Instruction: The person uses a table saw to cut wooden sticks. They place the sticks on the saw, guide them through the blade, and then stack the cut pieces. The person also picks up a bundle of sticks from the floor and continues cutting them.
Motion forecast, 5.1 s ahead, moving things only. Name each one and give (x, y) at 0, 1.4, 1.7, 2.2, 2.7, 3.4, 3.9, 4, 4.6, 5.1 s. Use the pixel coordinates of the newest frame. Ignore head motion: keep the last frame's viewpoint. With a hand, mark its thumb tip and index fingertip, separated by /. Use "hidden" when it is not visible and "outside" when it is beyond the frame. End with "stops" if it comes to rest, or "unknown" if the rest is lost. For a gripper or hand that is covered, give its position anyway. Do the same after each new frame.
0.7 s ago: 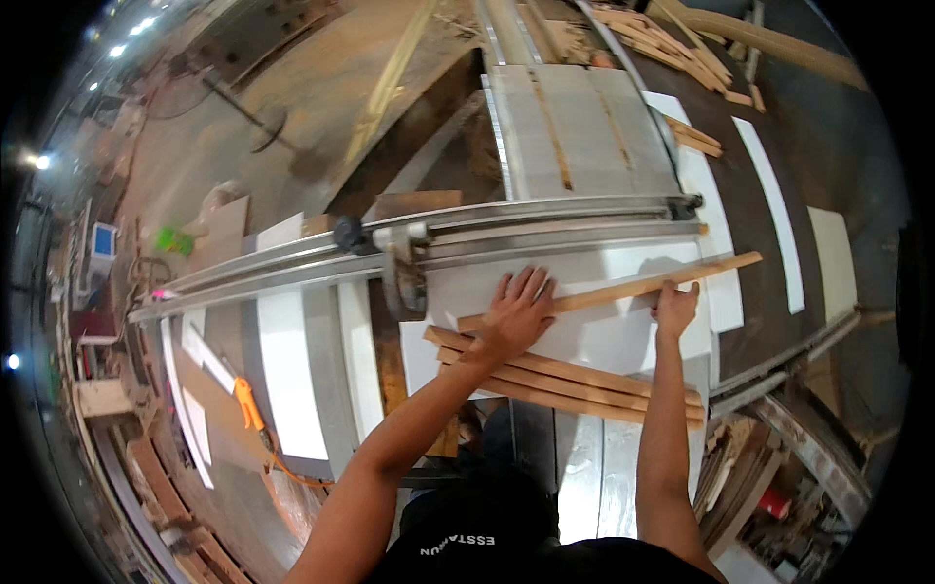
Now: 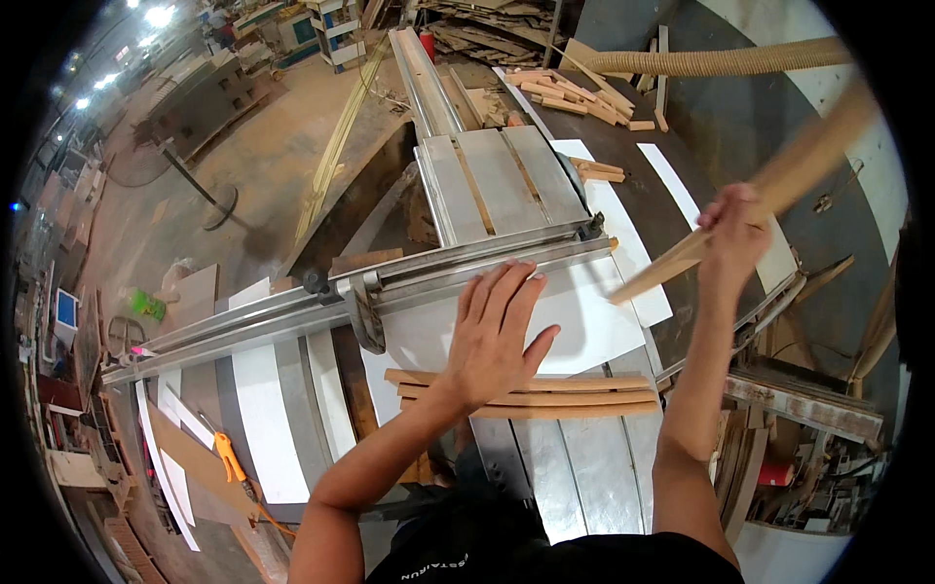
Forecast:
long wooden stick: (730, 222) (494, 303) (483, 292) (481, 292) (477, 299) (484, 312) (484, 295) (486, 293) (493, 290) (495, 285)
metal flip stop: (362, 310) (337, 248) (351, 244) stops
sliding saw table with metal fence: (497, 277) (497, 277) (497, 277) (497, 277) (497, 277) (497, 277) (497, 277) (499, 264) (504, 262) (505, 258)
left hand: (549, 331)/(542, 278) (335, 182)/(310, 180) (465, 306)/(465, 278) (442, 310)/(444, 289) (443, 341)/(444, 311) (462, 327)/(459, 300) (460, 309)/(451, 268) (463, 308)/(451, 269) (463, 305)/(445, 268) (461, 303)/(442, 265)
right hand: (734, 188)/(718, 198) (520, 290)/(552, 296) (505, 288)/(539, 293) (535, 276)/(570, 275) (589, 266)/(612, 264) (562, 286)/(589, 288) (556, 272)/(578, 272) (560, 272)/(582, 272) stops

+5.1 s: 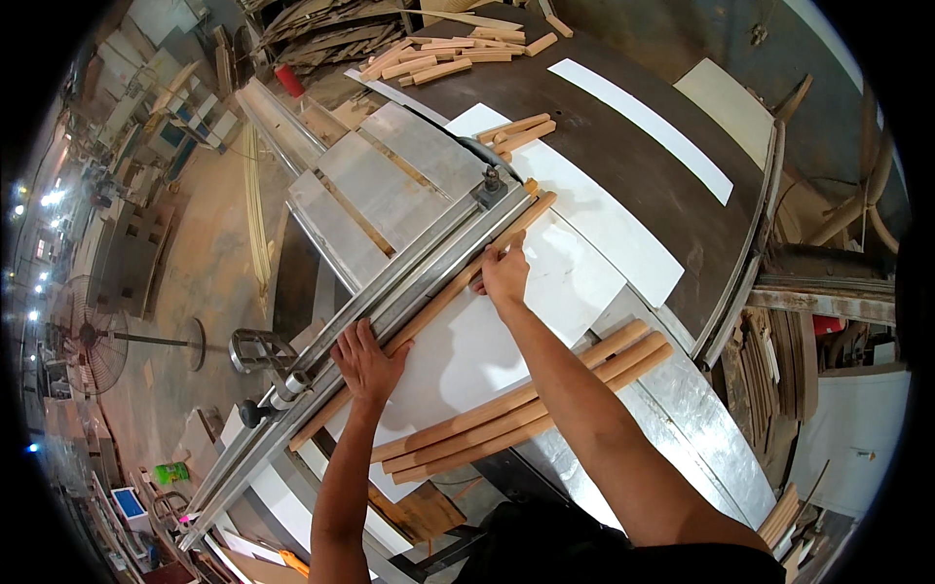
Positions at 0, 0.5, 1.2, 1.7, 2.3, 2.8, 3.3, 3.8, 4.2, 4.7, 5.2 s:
long wooden stick: (431, 310) (431, 307) (424, 311) (414, 312) (413, 322) (414, 352) (420, 390) (650, 207) (536, 274) (482, 277) (468, 290)
metal flip stop: (263, 355) (263, 355) (263, 355) (263, 355) (263, 355) (263, 355) (263, 355) (265, 357) (314, 411) (309, 419) (309, 419)
left hand: (408, 345)/(364, 320) (407, 344)/(363, 318) (405, 340)/(364, 317) (398, 335)/(362, 320) (407, 336)/(370, 322) (429, 366)/(400, 338) (419, 400)/(416, 385) (264, 334)/(246, 334) (350, 439)/(336, 437) (419, 396)/(380, 380) (423, 343)/(379, 306)
right hand: (491, 249)/(524, 231) (489, 247)/(521, 230) (486, 245)/(519, 229) (477, 241)/(501, 226) (487, 243)/(505, 234) (541, 272)/(562, 248) (489, 356)/(481, 338) (647, 196)/(646, 196) (527, 264)/(524, 274) (467, 284)/(478, 295) (475, 280)/(491, 281)

